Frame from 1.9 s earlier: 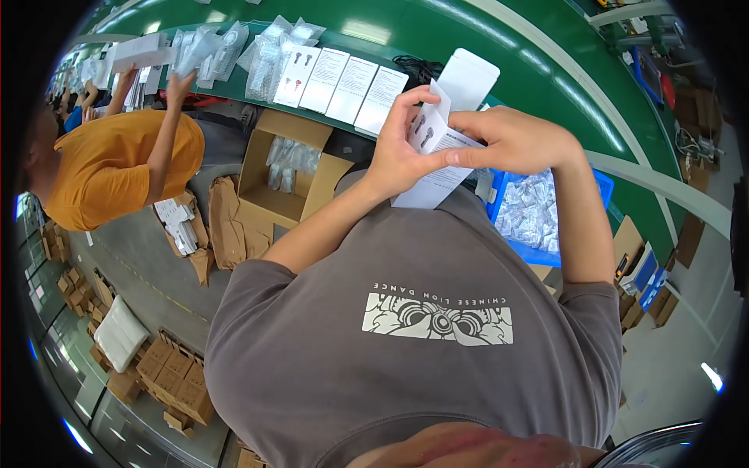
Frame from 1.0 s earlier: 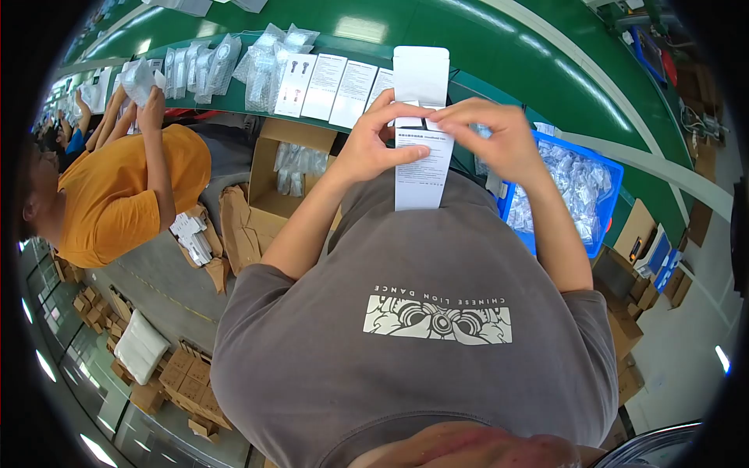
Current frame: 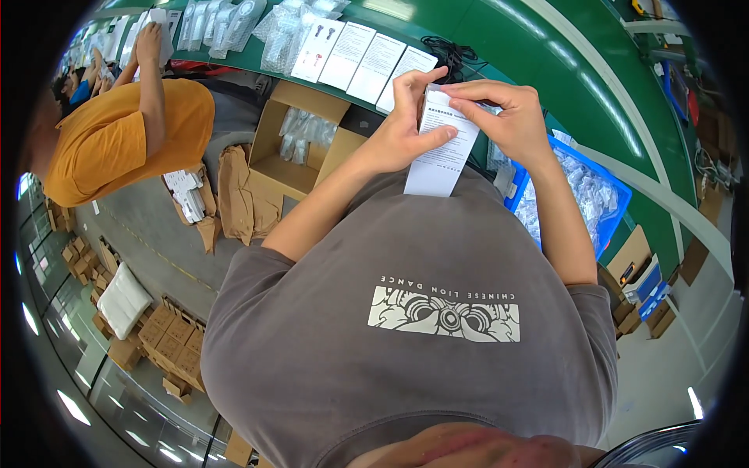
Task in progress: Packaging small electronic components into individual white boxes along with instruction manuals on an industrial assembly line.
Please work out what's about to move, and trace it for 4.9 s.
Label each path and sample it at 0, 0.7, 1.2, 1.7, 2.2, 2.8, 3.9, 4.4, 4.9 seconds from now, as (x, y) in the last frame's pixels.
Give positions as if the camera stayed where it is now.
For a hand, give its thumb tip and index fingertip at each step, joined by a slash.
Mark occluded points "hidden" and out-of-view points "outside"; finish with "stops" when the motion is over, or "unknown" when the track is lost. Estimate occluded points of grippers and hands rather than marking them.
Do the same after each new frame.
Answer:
white product box: (442, 143) (350, 77) (315, 55) (312, 49) stops
white product box: hidden hidden outside outside outside (484, 115) (474, 151) (456, 143) (455, 149)
left hand: (454, 128)/(437, 78) (370, 72)/(339, 30) (338, 28)/(311, 11) outside outside (472, 96)/(464, 65) (486, 128)/(474, 72) (466, 125)/(471, 97) (463, 139)/(470, 106)
right hand: (455, 104)/(450, 91) (457, 86)/(448, 66) (569, 109)/(565, 79) unknown

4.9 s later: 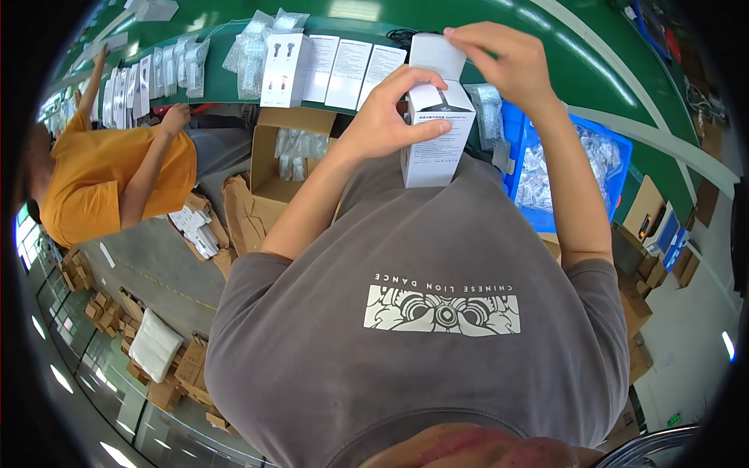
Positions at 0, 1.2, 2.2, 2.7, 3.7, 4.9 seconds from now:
white product box: (437, 138) (423, 131) (314, 66) stops
white product box: hidden hidden outside outside (520, 96) (500, 143)
left hand: (444, 126)/(444, 91) (435, 117)/(419, 70) (343, 52)/(294, 30) (321, 62)/(291, 48) (494, 124)/(472, 56) (493, 148)/(480, 65)
right hand: (460, 46)/(453, 39) (440, 105)/(426, 95) (396, 13)/(390, 6) outside (551, 170)/(556, 174) (512, 130)/(506, 114)

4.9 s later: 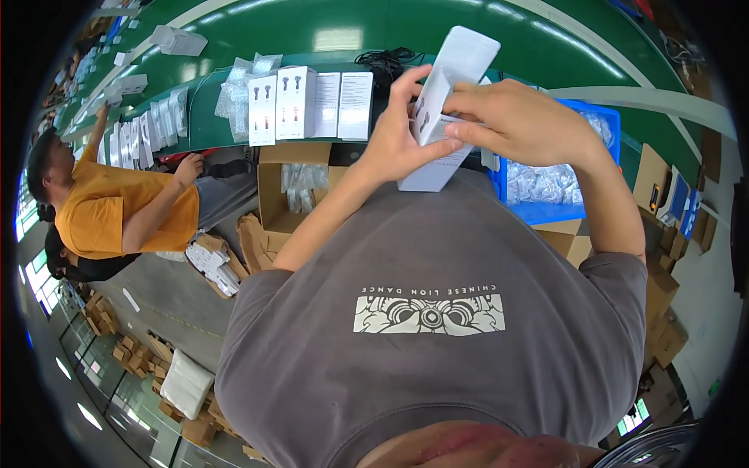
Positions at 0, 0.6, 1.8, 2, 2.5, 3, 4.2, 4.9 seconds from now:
white product box: (438, 140) (426, 142) (416, 144) (415, 144) (417, 146) (384, 119) (320, 108) (320, 108)
white product box: hidden hidden hidden hidden hidden hidden outside (413, 121)
left hand: (455, 147)/(424, 72) (439, 139)/(422, 81) (438, 138)/(409, 82) (437, 133)/(395, 72) (444, 143)/(419, 78) (399, 127)/(354, 86) (289, 93)/(232, 76) (411, 127)/(380, 63)
right hand: (461, 126)/(454, 112) (456, 102)/(445, 94) (428, 103)/(418, 90) (431, 109)/(419, 97) (431, 125)/(417, 112) (418, 76)/(403, 65) (287, 19)/(282, 14) (524, 156)/(531, 152)

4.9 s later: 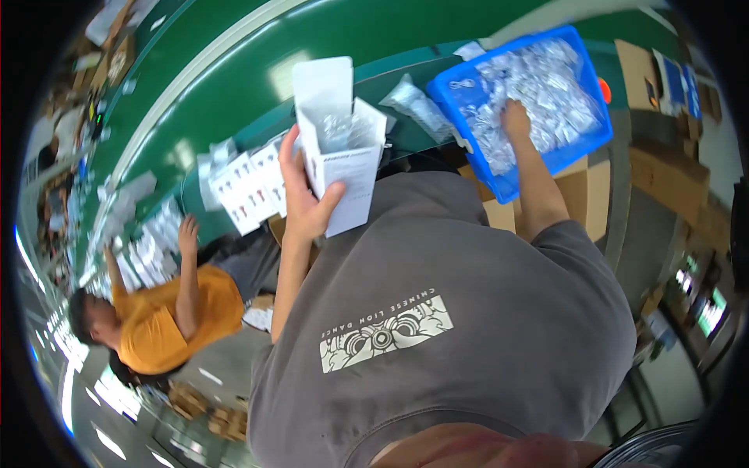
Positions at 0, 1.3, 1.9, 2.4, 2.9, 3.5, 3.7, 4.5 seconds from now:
white product box: (344, 170) (316, 209) (329, 213) (318, 225) (325, 224) (310, 177) (297, 161) (289, 171)
left hand: (341, 181)/(290, 129) (315, 199)/(272, 155) (332, 194)/(314, 164) (334, 197)/(314, 173) (337, 193)/(293, 166) (344, 177)/(293, 155) (325, 157)/(285, 144) (225, 215)/(212, 218)
right hand: (499, 112)/(505, 104) (336, 166)/(324, 154) (322, 140)/(306, 135) (292, 161)/(278, 158) (310, 183)/(300, 185) (340, 145)/(321, 136) (345, 113)/(336, 104) (263, 151)/(252, 126)

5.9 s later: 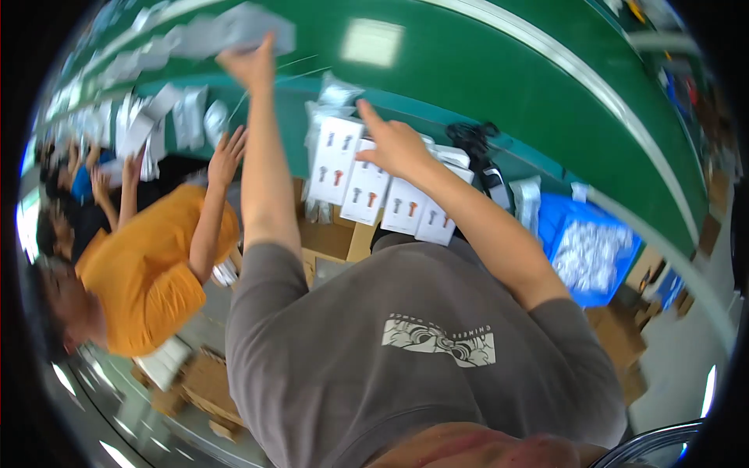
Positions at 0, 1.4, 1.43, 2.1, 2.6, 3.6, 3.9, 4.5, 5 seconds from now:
white product box: (252, 32) (546, 295) (547, 294) (522, 290) (521, 284) (518, 270) (505, 262) (342, 172) (347, 176)
left hand: (295, 22)/(266, 32) (536, 301)/(571, 253) (535, 301)/(571, 252) (524, 285)/(530, 223) (520, 280)/(539, 246) (521, 267)/(513, 208) (515, 262)/(509, 211) (340, 106)/(295, 85) (275, 11)/(248, 17)
right hand: (367, 154)/(378, 101) (584, 284)/(583, 282) (579, 283)/(576, 282) (536, 284)/(530, 267) (555, 264)/(549, 255) (537, 256)/(534, 251) (529, 270)/(523, 249) (530, 179)/(522, 173) (583, 231)/(588, 228)

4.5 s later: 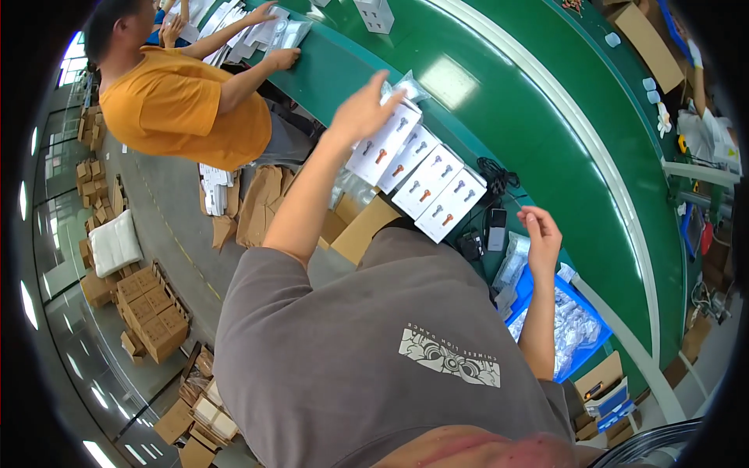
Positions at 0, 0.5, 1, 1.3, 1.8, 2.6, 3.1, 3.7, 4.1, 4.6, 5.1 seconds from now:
white product box: (374, 13) (372, 5) (525, 185) (557, 308) (549, 321) (523, 317) (523, 312) (518, 311) stops
small clear bag with white cable: hidden hidden hidden (515, 300) (580, 329) (539, 285) hidden hidden hidden hidden hidden
left hand: (404, 96)/(377, 66) (385, 7)/(361, 0) (495, 173)/(506, 118) (522, 293)/(542, 255) (523, 307)/(543, 275) (513, 289)/(536, 246) (510, 279)/(532, 251) (510, 292)/(529, 278) (513, 285)/(521, 266) (530, 271)/(524, 233) (524, 277)/(535, 240)
right hand: (530, 215)/(525, 209) (562, 294)/(566, 293) (510, 304)/(516, 307) (516, 300)/(519, 302) (584, 332)/(592, 328) (518, 311)/(531, 296) (539, 288)/(536, 277) (558, 254)/(559, 245) (533, 284)/(535, 270) (546, 278)/(548, 263) (541, 272)/(540, 260)

